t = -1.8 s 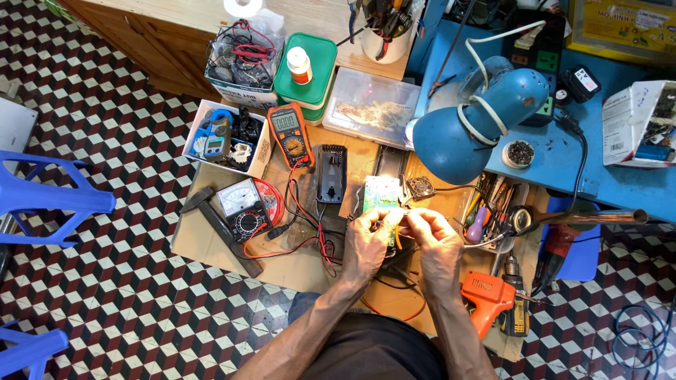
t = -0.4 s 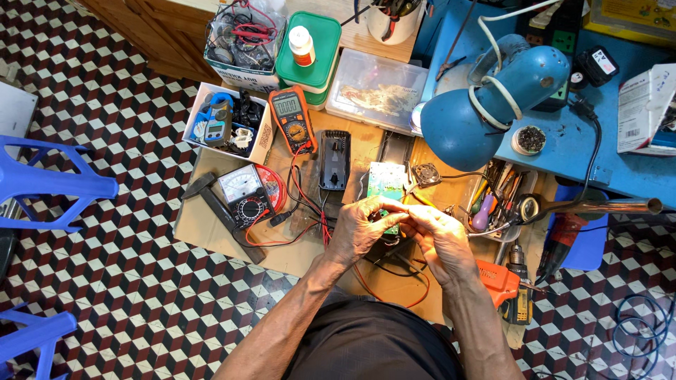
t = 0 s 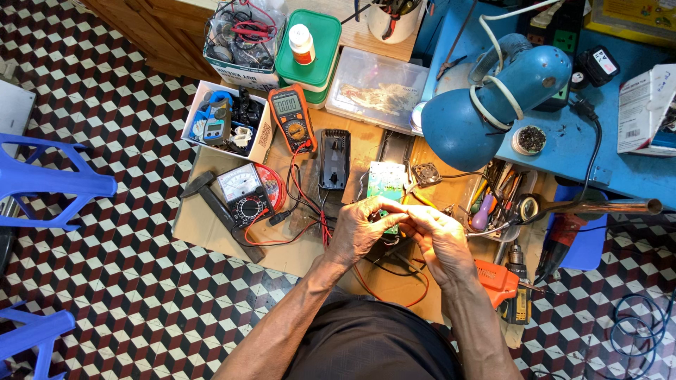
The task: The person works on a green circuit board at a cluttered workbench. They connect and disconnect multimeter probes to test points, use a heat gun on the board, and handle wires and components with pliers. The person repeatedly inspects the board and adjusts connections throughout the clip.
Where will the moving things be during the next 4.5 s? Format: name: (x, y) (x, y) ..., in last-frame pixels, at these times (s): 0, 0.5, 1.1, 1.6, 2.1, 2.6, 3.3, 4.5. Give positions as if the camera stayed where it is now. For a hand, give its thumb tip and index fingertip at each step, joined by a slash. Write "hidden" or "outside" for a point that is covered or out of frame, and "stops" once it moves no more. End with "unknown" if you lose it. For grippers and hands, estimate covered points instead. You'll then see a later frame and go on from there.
green circuit board: (386, 193) (386, 193) (386, 193) (386, 193) (386, 193) (386, 193) (355, 186) (365, 188)
tiny electronic component: (408, 210) (399, 209) (397, 210) (396, 214) (394, 217) (393, 218) hidden hidden
left hand: (401, 216)/(401, 208) (397, 217)/(394, 198) (391, 215)/(393, 203) (389, 221)/(389, 211) (386, 223)/(388, 212) (385, 225)/(384, 215) (287, 230)/(283, 232) (280, 211)/(287, 207)
right hand: (419, 213)/(410, 209) (409, 212)/(402, 206) (410, 211)/(400, 206) (410, 213)/(401, 211) (406, 215)/(398, 212) (405, 217)/(395, 214) (371, 193)/(373, 183) (371, 204)/(391, 192)

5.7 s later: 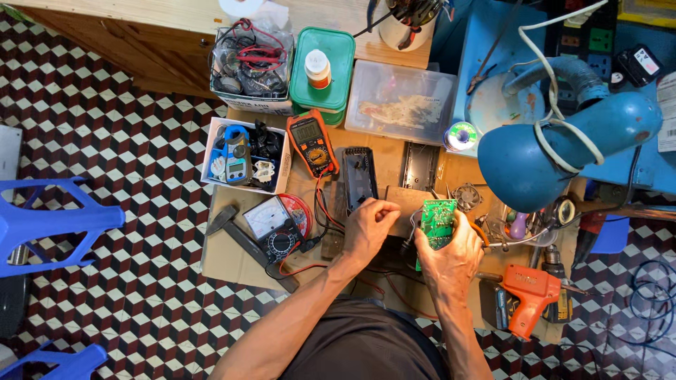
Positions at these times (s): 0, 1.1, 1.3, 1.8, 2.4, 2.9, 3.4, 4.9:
green circuit board: (437, 227) (427, 225) (425, 227) (423, 222) (426, 235) stops
left hand: (397, 213)/(395, 209) (398, 209)/(400, 203) (402, 212)/(397, 206) (319, 217)/(317, 215) (269, 219)/(266, 213) (277, 220)/(275, 215) (269, 212)/(267, 206) (254, 254)/(251, 244)
right hand: (419, 231)/(459, 209) (410, 234)/(444, 206) (408, 232)/(443, 205) (406, 231)/(441, 204) (421, 234)/(456, 217) (416, 258)/(438, 237) (421, 240)/(418, 230) (282, 215)/(282, 207)

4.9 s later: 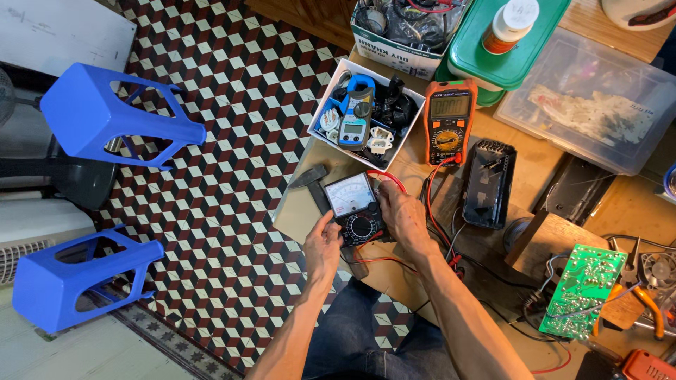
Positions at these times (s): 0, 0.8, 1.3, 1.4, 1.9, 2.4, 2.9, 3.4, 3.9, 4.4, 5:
tiny electronic component: hidden hidden (617, 302) (644, 309) outside outside outside (672, 321) hidden hidden hidden
left hand: (334, 227)/(332, 214) (408, 230)/(415, 223) (610, 301)/(604, 296) (649, 316)/(641, 306) outside outside outside outside/(670, 318) (340, 225)/(338, 221) (314, 269)/(322, 263) (345, 267)/(355, 262)
right hand: (380, 197)/(382, 187) (441, 227)/(431, 228) (621, 315)/(593, 306) (670, 322)/(625, 299) outside outside outside outside (441, 273)/(431, 262) (402, 191)/(400, 186) (417, 236)/(420, 221)

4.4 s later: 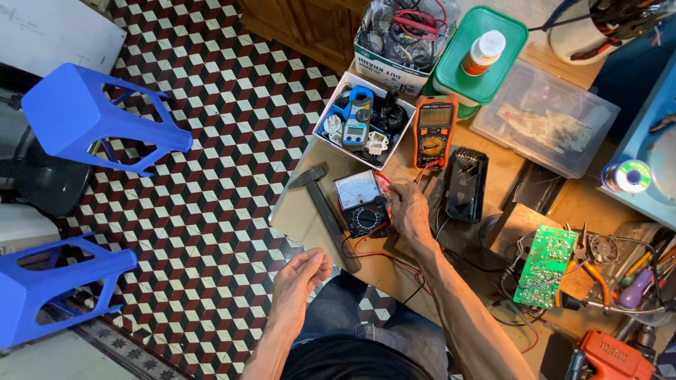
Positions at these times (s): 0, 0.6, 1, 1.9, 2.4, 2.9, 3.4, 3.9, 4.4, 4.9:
tiny electronic component: hidden hidden (505, 300) (550, 306) hidden hidden hidden (645, 283) hidden hidden
left hand: (316, 256)/(322, 253) (346, 253)/(352, 250) (495, 296)/(497, 293) (539, 303)/(540, 297) (554, 348)/(552, 341) (509, 344)/(506, 330) (575, 293)/(569, 279) (617, 267)/(627, 258) (624, 264)/(635, 254) (607, 256)/(620, 249)
right hand: (392, 191)/(389, 187) (406, 228)/(408, 216) (510, 314)/(502, 302) (557, 316)/(545, 309) outside outside outside (664, 295)/(656, 289) (651, 274)/(652, 264) (650, 271)/(644, 261)

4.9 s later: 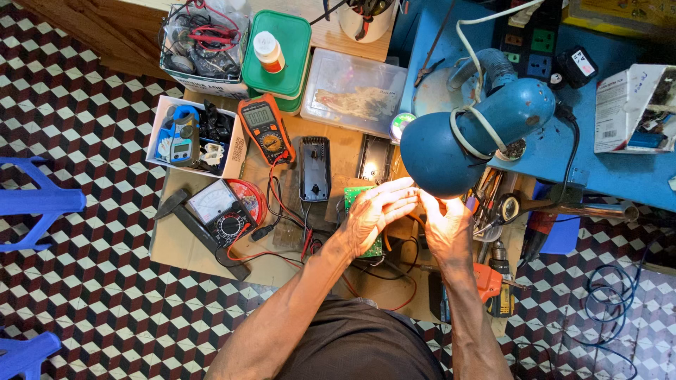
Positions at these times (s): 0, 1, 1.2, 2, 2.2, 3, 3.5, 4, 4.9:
tiny electronic component: hidden hidden hidden hidden (387, 267) (371, 226) (387, 214) (376, 207) (379, 208)
left hand: (392, 191)/(408, 183) (416, 222)/(419, 213) (433, 242)/(434, 233) (412, 275)/(417, 259) (385, 264)/(390, 245) (346, 211)/(342, 189) (359, 207)/(359, 198) stops
right hand: (424, 194)/(424, 187) (434, 232)/(438, 235) (486, 298)/(489, 296) (443, 304)/(437, 297) (387, 274)/(384, 266) (379, 227)/(378, 224) (395, 217)/(394, 211) (384, 212)/(381, 206) (387, 213)/(384, 208)

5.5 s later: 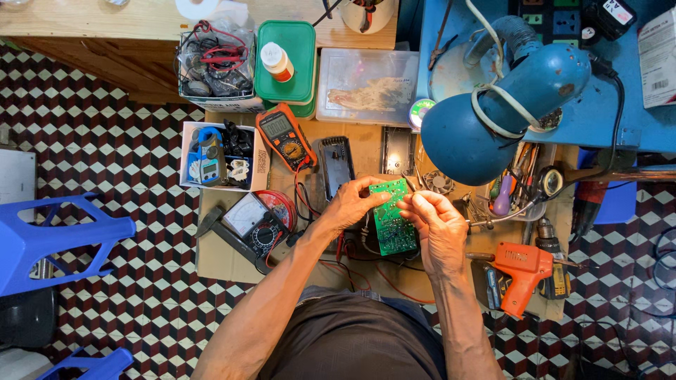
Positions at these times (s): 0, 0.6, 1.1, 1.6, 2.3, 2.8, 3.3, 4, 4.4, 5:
green circuit board: (393, 216) (391, 217) (387, 210) (416, 213) (433, 219) (428, 219) stops
tiny electronic component: (411, 195) (402, 199) (353, 198) (382, 182) (432, 189) (430, 192) (423, 191) (421, 185) (419, 183) hidden
left hand: (386, 196)/(386, 186) (396, 209)/(397, 195) (349, 203)/(349, 199) (373, 190)/(377, 183) (424, 190)/(425, 187) (424, 194)/(425, 190) (416, 190)/(417, 188) (414, 186)/(414, 184) (412, 183)/(413, 183) (386, 195)/(383, 193)
right hand: (421, 200)/(417, 194) (410, 205)/(407, 200) (376, 225)/(406, 196) (430, 227)/(424, 196) (454, 228)/(440, 210) (447, 229)/(430, 207) (447, 229)/(429, 207) (452, 230)/(434, 206) (450, 228)/(428, 204) (448, 231)/(430, 214)

